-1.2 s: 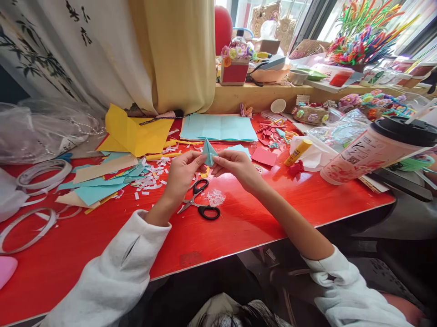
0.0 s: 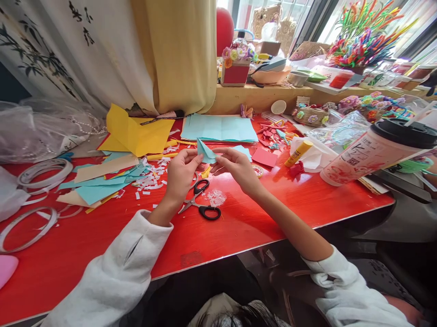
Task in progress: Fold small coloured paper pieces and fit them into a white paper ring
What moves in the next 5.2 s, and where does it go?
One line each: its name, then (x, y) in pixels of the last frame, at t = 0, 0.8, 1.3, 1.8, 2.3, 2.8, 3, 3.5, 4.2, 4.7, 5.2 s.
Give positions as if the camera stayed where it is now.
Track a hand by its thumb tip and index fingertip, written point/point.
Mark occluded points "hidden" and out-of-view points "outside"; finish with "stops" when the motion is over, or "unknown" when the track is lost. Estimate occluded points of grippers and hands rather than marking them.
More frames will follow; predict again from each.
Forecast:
small folded light blue paper: (206, 153) (202, 161) (205, 163) (205, 166) (207, 164) (206, 163) (204, 163) (206, 160) (205, 162) stops
left hand: (205, 154)/(204, 154) (210, 156)/(209, 161) (212, 167)/(214, 170) (210, 175)/(210, 169) (212, 169)/(209, 171) (210, 162)/(208, 168) (207, 161)/(205, 166) (205, 154)/(203, 167) (211, 165)/(208, 168) (211, 164)/(210, 166) (210, 162)/(209, 164)
right hand: (215, 157)/(211, 153) (215, 166)/(212, 165) (212, 169)/(212, 171) (210, 171)/(212, 172) (210, 173)/(216, 169) (203, 174)/(206, 179) (203, 175)/(207, 180) (207, 168)/(210, 177) (208, 167)/(212, 174) (209, 167)/(211, 170) (211, 162)/(211, 167)

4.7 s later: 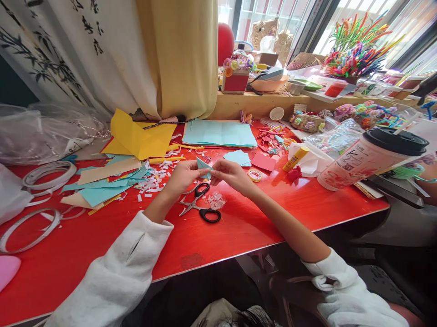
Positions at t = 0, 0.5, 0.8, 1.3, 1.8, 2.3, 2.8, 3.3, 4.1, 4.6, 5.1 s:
small folded light blue paper: (204, 167) (206, 169) (208, 169) (214, 170) (213, 171) (213, 175) stops
left hand: (212, 168)/(211, 170) (211, 166)/(211, 168) (211, 166)/(209, 166) (210, 166)/(213, 159) (209, 163)/(209, 165) (210, 167)/(210, 167) (211, 170)/(208, 175) (209, 166)/(205, 175) (208, 167)/(205, 174) (210, 169)/(208, 175) (211, 166)/(210, 168)
right hand: (211, 171)/(212, 174) (212, 166)/(212, 171) (212, 168)/(212, 168) (217, 167)/(213, 163) (218, 167)/(215, 166) (212, 171)/(211, 174) (211, 172)/(212, 179) (212, 171)/(214, 181) (211, 174)/(214, 183) (212, 173)/(212, 180) (211, 172)/(214, 176)

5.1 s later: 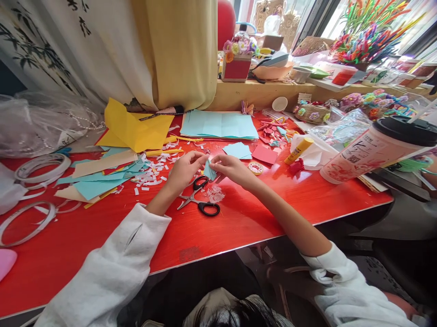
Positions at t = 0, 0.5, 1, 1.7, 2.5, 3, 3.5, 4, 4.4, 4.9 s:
small folded light blue paper: (210, 170) (205, 158) (209, 162) (206, 160) (209, 163) (205, 165) (205, 168) (204, 166) (209, 169) (211, 163)
left hand: (209, 158)/(208, 160) (210, 158)/(212, 151) (210, 162)/(213, 156) (212, 160)/(211, 156) (211, 160)/(211, 157) (212, 165)/(210, 164) (208, 161)/(204, 166) (206, 158)/(206, 167) (210, 170)/(211, 173) (215, 171)/(214, 172)
right hand: (209, 164)/(213, 168) (212, 158)/(217, 161) (217, 162)/(217, 161) (214, 160)/(213, 162) (215, 163)/(214, 162) (211, 169)/(211, 175) (209, 170)/(208, 180) (208, 170)/(208, 178) (212, 163)/(215, 170) (212, 160)/(214, 165)

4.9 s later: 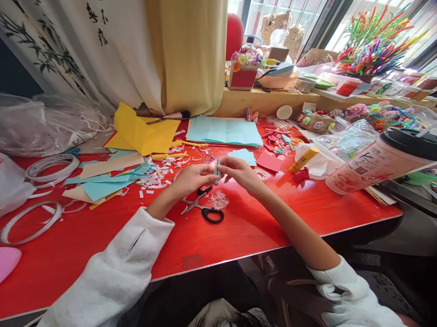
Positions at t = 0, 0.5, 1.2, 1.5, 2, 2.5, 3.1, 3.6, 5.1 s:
left hand: (221, 177)/(220, 179) (219, 178)/(219, 178) (218, 172)/(216, 173) (218, 173)/(214, 172) (218, 168)/(212, 171) (213, 166)/(209, 167) (212, 164)/(208, 168) (213, 164)/(210, 167) (214, 164)/(206, 173)
right hand: (218, 167)/(220, 171) (216, 171)/(216, 172) (216, 173)/(215, 180) (214, 177)/(217, 183) (212, 176)/(214, 181) (214, 173)/(217, 180) (220, 162)/(218, 162) (216, 170)/(215, 173) (209, 183)/(211, 186)

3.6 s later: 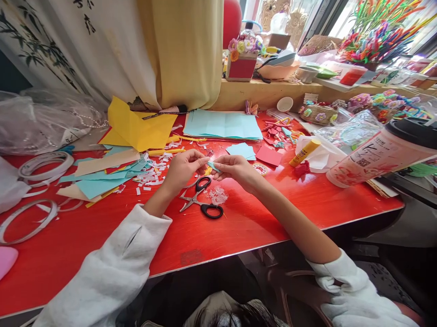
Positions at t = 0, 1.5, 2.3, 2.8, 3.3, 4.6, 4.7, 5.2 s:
small folded light blue paper: (213, 165) (209, 171) (210, 167) (209, 175) (210, 171) stops
left hand: (210, 159)/(208, 162) (211, 159)/(204, 168) (212, 157)/(209, 164) (212, 162)/(209, 161) (210, 162)/(211, 156) (211, 168)/(212, 168) stops
right hand: (214, 165)/(212, 167) (206, 179)/(208, 182) (207, 177)/(212, 183) (207, 172)/(205, 181) (211, 171)/(205, 175) (216, 169)/(209, 175) (215, 172)/(209, 176) (209, 171)/(211, 177)

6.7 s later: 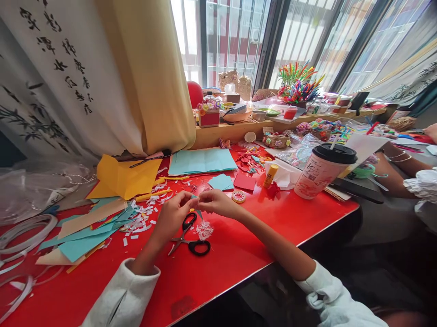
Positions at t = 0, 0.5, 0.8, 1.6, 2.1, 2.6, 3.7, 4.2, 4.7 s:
small folded light blue paper: (197, 205) (190, 207) (190, 207) (189, 207) (189, 211) (190, 211) (192, 205) (194, 208) (188, 209)
left hand: (196, 197)/(194, 200) (190, 200)/(191, 200) (189, 207)/(188, 209) (184, 202)/(184, 209) (188, 204)/(188, 211) (190, 206)/(188, 213) (191, 204)/(194, 208) (193, 210)/(192, 216) (186, 204)/(184, 205)
right hand: (193, 205)/(202, 210) (189, 212)/(194, 216) (192, 205)/(197, 212) (193, 204)/(196, 211) (192, 206)/(193, 210) (191, 205)/(196, 209) (193, 202)/(192, 199) (192, 204)/(192, 207) (187, 215)/(189, 221)

